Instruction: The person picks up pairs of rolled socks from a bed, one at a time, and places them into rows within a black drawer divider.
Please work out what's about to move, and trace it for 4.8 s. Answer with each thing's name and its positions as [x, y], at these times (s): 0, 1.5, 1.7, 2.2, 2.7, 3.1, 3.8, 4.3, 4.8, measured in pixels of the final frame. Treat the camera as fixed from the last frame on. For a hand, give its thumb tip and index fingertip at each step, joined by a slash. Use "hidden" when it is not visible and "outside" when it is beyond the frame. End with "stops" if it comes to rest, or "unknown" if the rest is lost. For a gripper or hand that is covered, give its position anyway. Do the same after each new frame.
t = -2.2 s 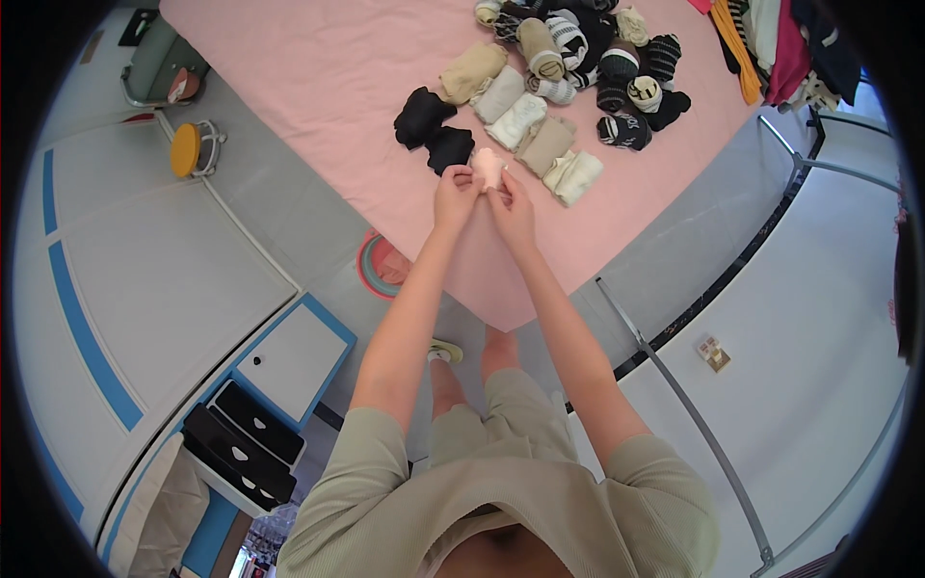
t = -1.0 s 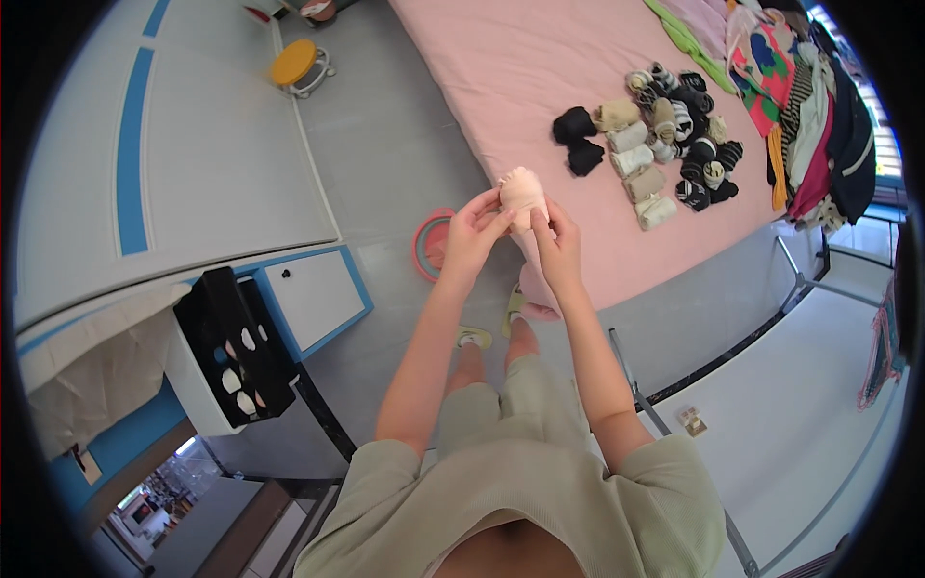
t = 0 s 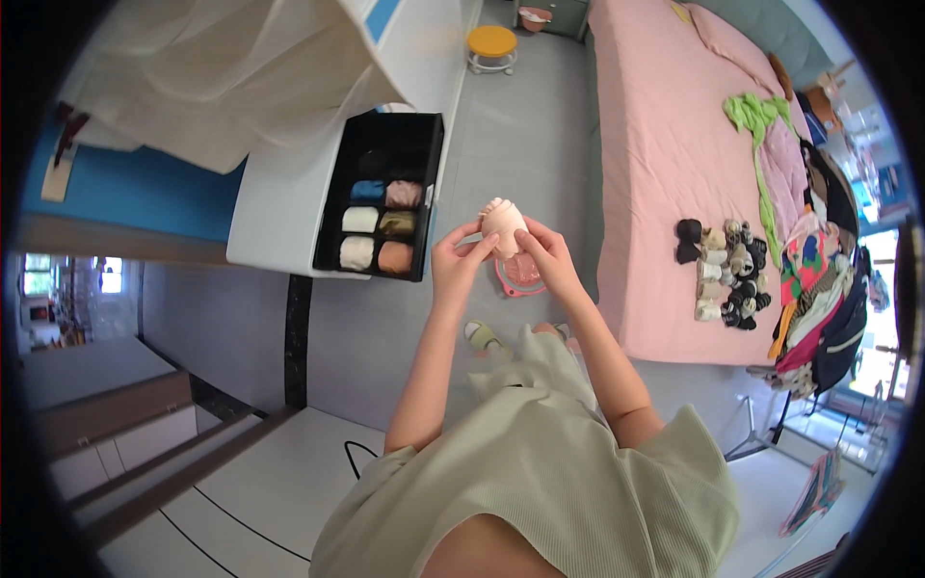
pale pink rolled socks: [503, 227] [409, 164] stops
left hand: [494, 233]/[487, 222] [401, 173]/[397, 174] [407, 171]/[399, 174] [410, 173]/[399, 177] [406, 178]/[396, 180] [405, 175]/[396, 176] [404, 187]/[404, 175] [396, 204]/[402, 195] [384, 251]/[390, 237]
right hand: [519, 232]/[508, 216] [418, 175]/[421, 153] [416, 171]/[420, 147] [420, 175]/[424, 152] [413, 175]/[424, 159] [418, 174]/[426, 162] [413, 161]/[411, 159] [439, 179]/[434, 175] [453, 246]/[448, 240]

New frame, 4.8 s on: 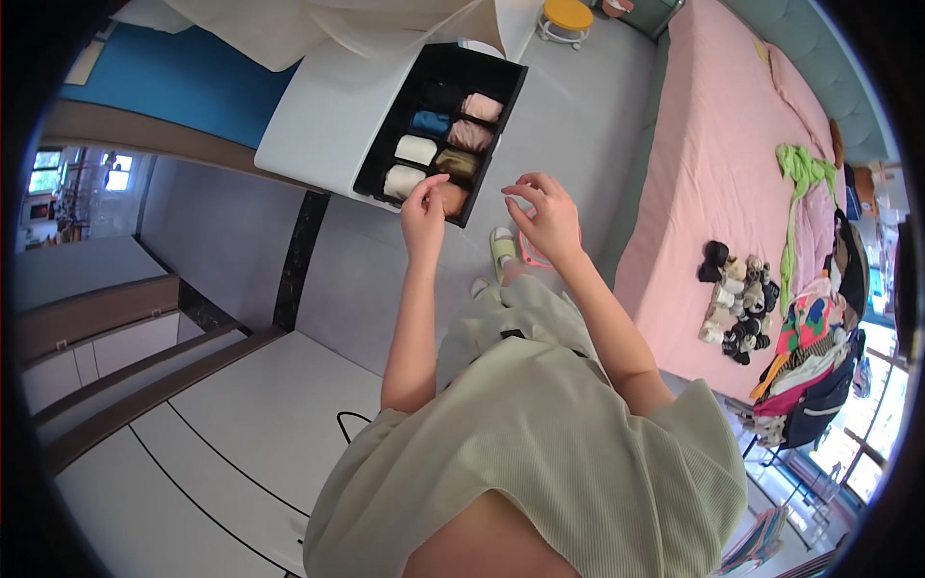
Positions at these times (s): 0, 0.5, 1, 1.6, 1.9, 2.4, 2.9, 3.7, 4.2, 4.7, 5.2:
black rolled socks: [710, 272] [710, 272] [710, 272] [710, 272] [710, 272] [705, 274] [710, 276] [735, 243] [703, 212] [618, 206] [526, 215]
left hand: [437, 188]/[446, 175] [511, 207]/[523, 202] [631, 235]/[635, 236] [690, 286]/[690, 289] [688, 280]/[689, 275] [695, 267]/[696, 263] [703, 273]/[698, 270] [727, 237]/[724, 241] [687, 204]/[681, 203] [601, 197]/[591, 182] [504, 210]/[500, 201]
right hand: [514, 201]/[511, 194] [562, 235]/[556, 226] [653, 270]/[650, 260] [696, 300]/[696, 292] [691, 294]/[691, 286] [691, 283]/[696, 284] [700, 277]/[703, 279] [729, 253]/[728, 240] [697, 223]/[699, 204] [614, 219]/[618, 192] [529, 223]/[538, 192]

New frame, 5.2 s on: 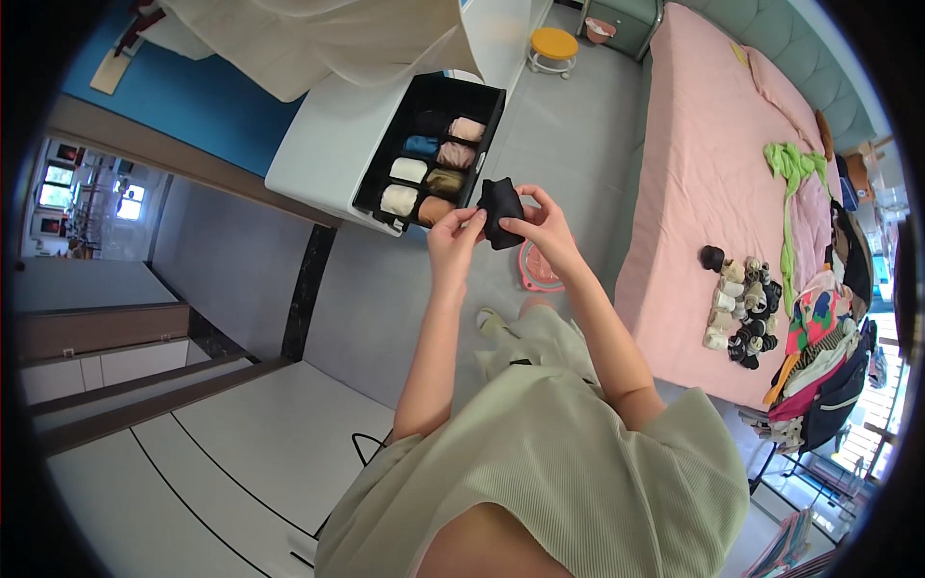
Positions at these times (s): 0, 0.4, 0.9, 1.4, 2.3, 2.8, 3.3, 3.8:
black rolled socks: [500, 212] [473, 195] [446, 128] [441, 108] [447, 106] [446, 110] [450, 107] [439, 102]
left hand: [483, 212]/[480, 207] [463, 201]/[457, 197] [440, 138]/[434, 147] [435, 116]/[432, 125] [446, 115]/[435, 107] [450, 126]/[445, 118] [455, 125]/[448, 118] [452, 165]/[448, 156]
right hand: [505, 221]/[513, 194] [479, 206]/[484, 181] [466, 137]/[470, 121] [454, 117]/[455, 101] [457, 106]/[452, 95] [459, 110]/[452, 105] [463, 115]/[456, 113] [476, 138]/[467, 136]

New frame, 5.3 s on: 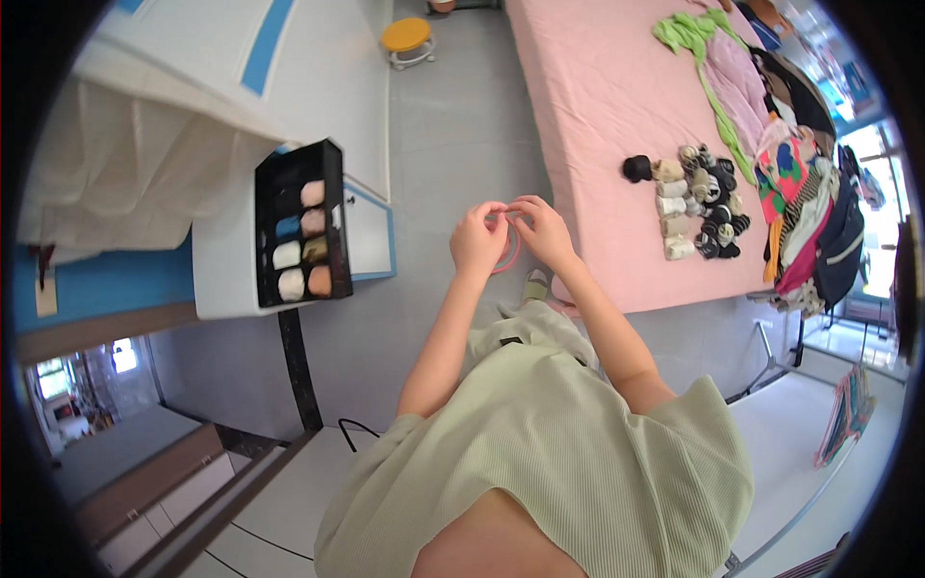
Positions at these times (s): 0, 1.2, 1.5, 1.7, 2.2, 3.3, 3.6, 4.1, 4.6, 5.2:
black rolled socks: [636, 169] [636, 169] [632, 168] [626, 174] [621, 176] [573, 156] [522, 168] [436, 210] [376, 250] [348, 255]
left hand: [500, 215]/[500, 210] [610, 184]/[609, 180] [612, 171]/[609, 168] [613, 168]/[606, 173] [618, 177]/[613, 169] [569, 164]/[572, 166] [520, 181]/[524, 179] [434, 229]/[437, 222] [387, 271]/[367, 252] [344, 264]/[342, 253]
right hand: [518, 219]/[510, 210] [633, 189]/[639, 181] [634, 173]/[644, 170] [631, 179]/[640, 175] [623, 189]/[629, 177] [582, 161]/[580, 148] [539, 168]/[528, 163] [443, 221]/[435, 203] [383, 260]/[374, 241] [348, 257]/[347, 244]

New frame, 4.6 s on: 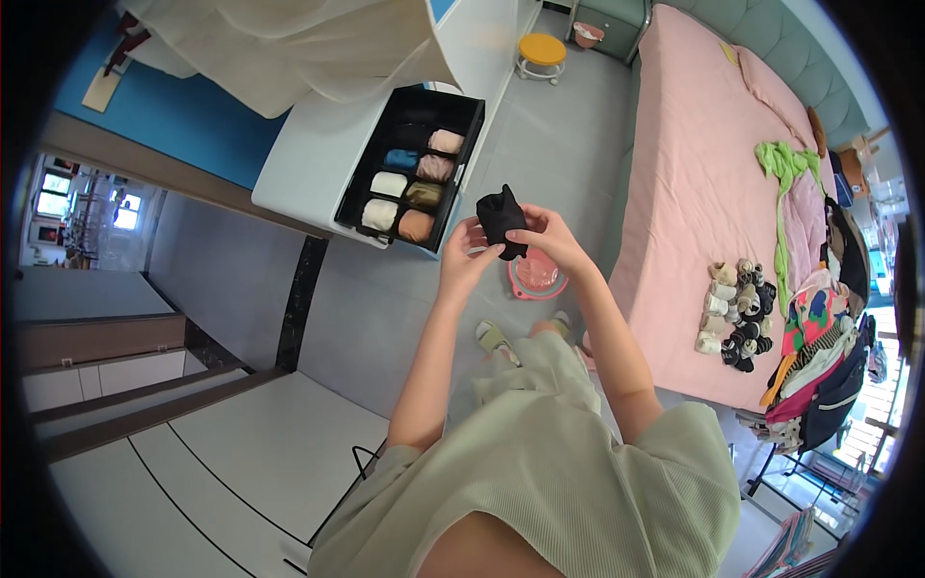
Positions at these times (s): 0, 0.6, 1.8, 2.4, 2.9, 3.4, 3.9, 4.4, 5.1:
black rolled socks: [502, 221] [466, 212] [451, 106] [448, 110] [454, 120] [450, 123] [458, 119] [452, 114] [452, 114]
left hand: [503, 245]/[487, 219] [461, 219]/[458, 208] [468, 127]/[441, 106] [464, 132]/[442, 120] [468, 139]/[445, 124] [464, 145]/[452, 130] [461, 141]/[449, 120] [451, 160]/[442, 141] [481, 192]/[481, 189]
right hand: [511, 233]/[503, 212] [474, 213]/[469, 202] [456, 116]/[455, 110] [457, 126]/[446, 98] [468, 130]/[462, 117] [457, 135]/[458, 121] [471, 123]/[458, 112] [467, 126]/[461, 115] [478, 145]/[474, 110]

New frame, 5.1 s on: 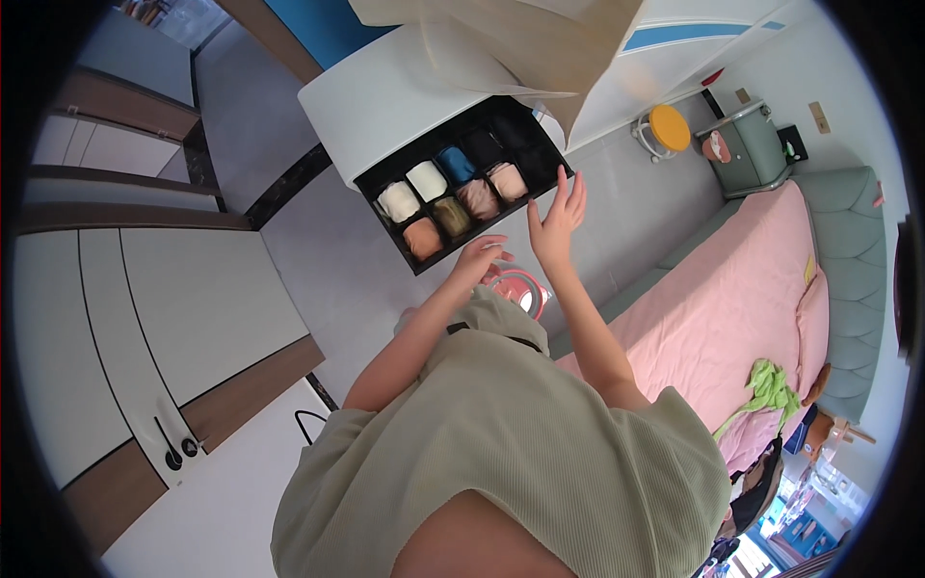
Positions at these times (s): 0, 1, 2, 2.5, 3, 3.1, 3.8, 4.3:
black divided drawer with socks: [462, 182] [450, 163] [430, 151] stops
empty black divided drawer: hidden hidden hidden [449, 166] [447, 168] [447, 168] [459, 171] [462, 184]
left hand: [501, 248]/[505, 241] [450, 203]/[458, 194] [436, 179]/[436, 160] [429, 207]/[420, 178] [423, 200]/[418, 176] [423, 198]/[418, 174] [437, 229]/[439, 212] [451, 255]/[455, 242]
right hand: [534, 202]/[557, 172] [496, 173]/[503, 163] [480, 138]/[480, 125] [452, 165]/[455, 159] [452, 158]/[459, 160] [454, 160]/[462, 162] [476, 194]/[483, 198] [492, 225]/[496, 224]

